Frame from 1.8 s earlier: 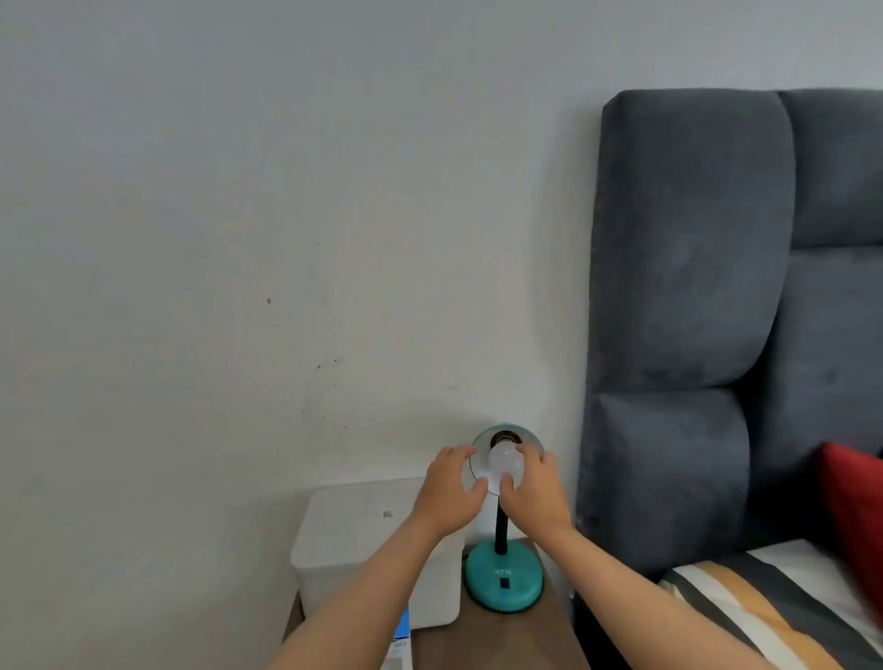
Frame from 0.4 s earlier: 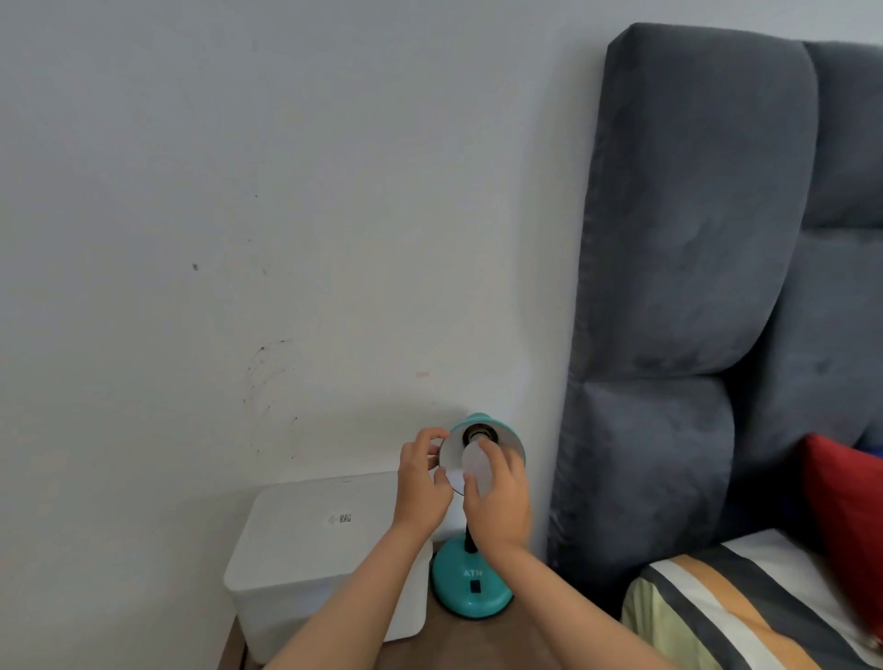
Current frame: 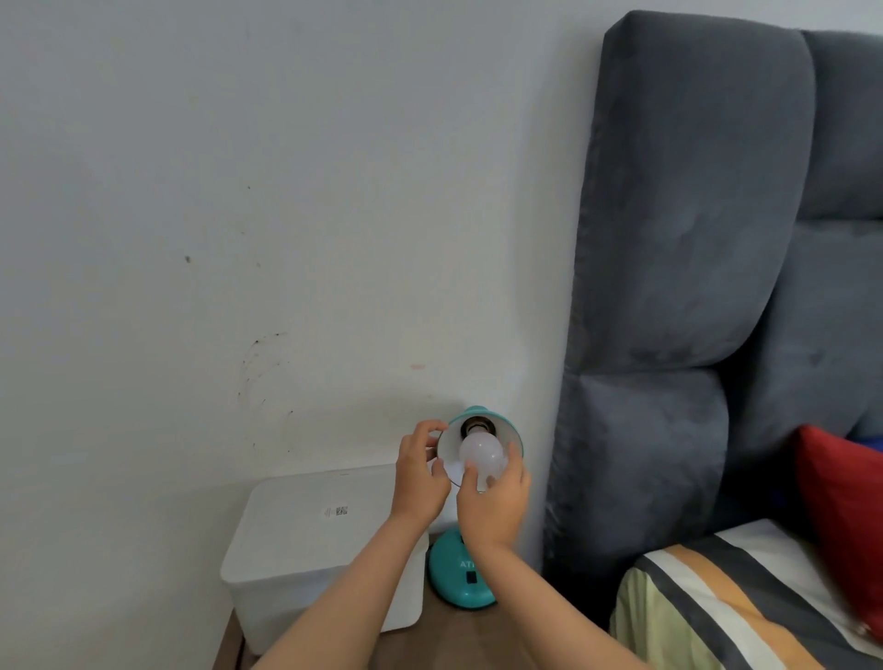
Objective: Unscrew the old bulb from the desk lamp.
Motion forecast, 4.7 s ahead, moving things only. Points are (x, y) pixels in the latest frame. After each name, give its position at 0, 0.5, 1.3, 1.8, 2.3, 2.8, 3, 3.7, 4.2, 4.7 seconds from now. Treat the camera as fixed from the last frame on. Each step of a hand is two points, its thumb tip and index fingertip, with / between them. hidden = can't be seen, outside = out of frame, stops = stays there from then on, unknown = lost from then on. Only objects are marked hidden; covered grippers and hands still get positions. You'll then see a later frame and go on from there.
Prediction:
right hand: (471, 461)/(511, 438) (463, 464)/(491, 435) (468, 457)/(497, 440) (468, 465)/(491, 437) (471, 467)/(497, 439) (466, 467)/(500, 436) (468, 456)/(512, 443) (471, 461)/(500, 445) (470, 458)/(500, 447) (469, 457)/(497, 451)

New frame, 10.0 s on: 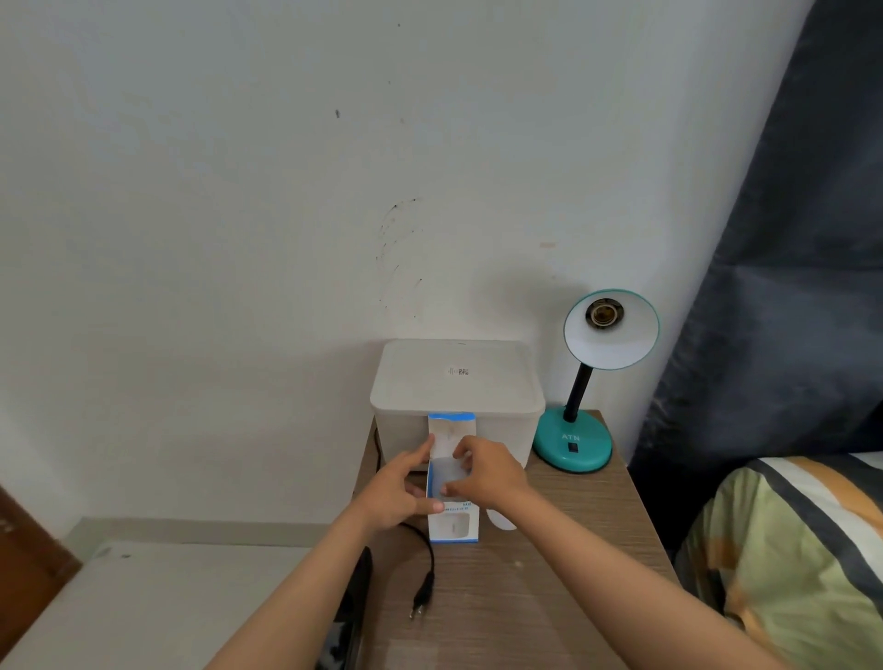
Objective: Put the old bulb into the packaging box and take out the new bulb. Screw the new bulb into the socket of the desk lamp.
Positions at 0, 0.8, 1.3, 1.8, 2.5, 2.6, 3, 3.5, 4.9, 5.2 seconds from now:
white light bulb: (450, 477) (489, 453) (514, 517) (513, 526) (517, 543) (517, 548) (500, 499) (600, 391) (608, 332) (607, 334)
blue and white bulb packaging box: (453, 504) (453, 504) (456, 504) (455, 503) (454, 504) (455, 504) (459, 501) (470, 511) hidden hidden
left hand: (444, 507)/(435, 436) (444, 502)/(432, 442) (446, 503)/(434, 454) (448, 502)/(433, 453) (445, 501)/(440, 464) (446, 502)/(442, 464) (451, 490)/(439, 450) (526, 392)/(522, 358) (564, 324)/(586, 295) (566, 324)/(588, 297)
right hand: (438, 492)/(453, 455) (504, 416)/(488, 421) (478, 484)/(489, 459) (466, 478)/(468, 467) (465, 495)/(468, 477) (465, 498)/(468, 481) (501, 498)/(492, 462) (589, 411)/(604, 366) (584, 351)/(600, 316) (587, 356)/(602, 322)

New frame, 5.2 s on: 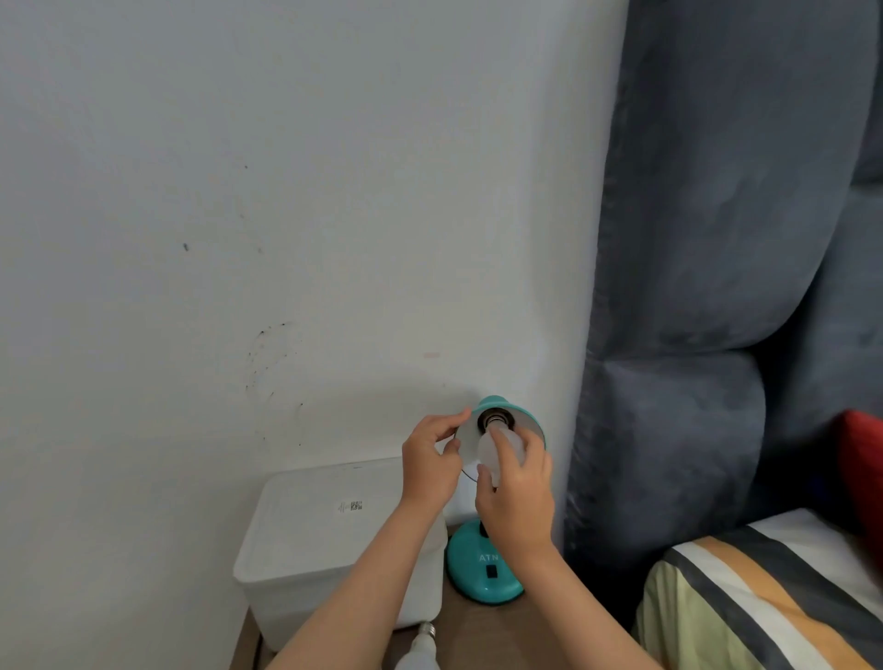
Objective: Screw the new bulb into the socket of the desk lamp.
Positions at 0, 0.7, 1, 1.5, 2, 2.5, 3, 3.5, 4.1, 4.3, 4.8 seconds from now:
right hand: (482, 473)/(491, 435) (482, 464)/(496, 433) (483, 457)/(507, 431) (481, 462)/(502, 432) (479, 464)/(503, 431) (482, 465)/(501, 431) (482, 464)/(503, 431) (480, 455)/(515, 434) (478, 464)/(499, 429) (479, 454)/(516, 439) (480, 453)/(514, 437)

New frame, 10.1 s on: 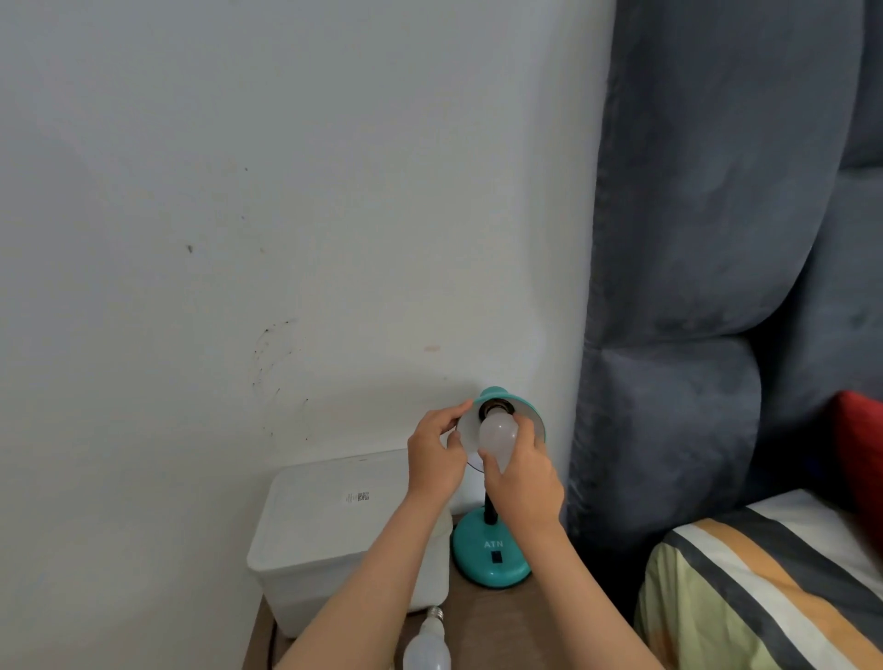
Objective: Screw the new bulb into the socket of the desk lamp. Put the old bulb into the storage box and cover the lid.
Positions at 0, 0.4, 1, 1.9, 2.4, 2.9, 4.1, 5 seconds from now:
white light bulb: (428, 645) (428, 645) (428, 645) (428, 645) (428, 645) (428, 645) (424, 663) (378, 485)
white storage box lid: (353, 504) (353, 504) (354, 504) (355, 491) (352, 504) outside outside outside
left hand: (453, 434)/(470, 403) (431, 470)/(423, 436) (331, 535)/(265, 516) (326, 533)/(255, 502) (314, 568)/(221, 518) outside (316, 597)/(255, 568) (325, 543)/(245, 548)
right hand: (484, 450)/(516, 419) (484, 479)/(498, 454) (394, 495)/(426, 473) (389, 494)/(422, 461) (394, 521)/(437, 479) outside outside/(411, 635) (372, 494)/(383, 465)

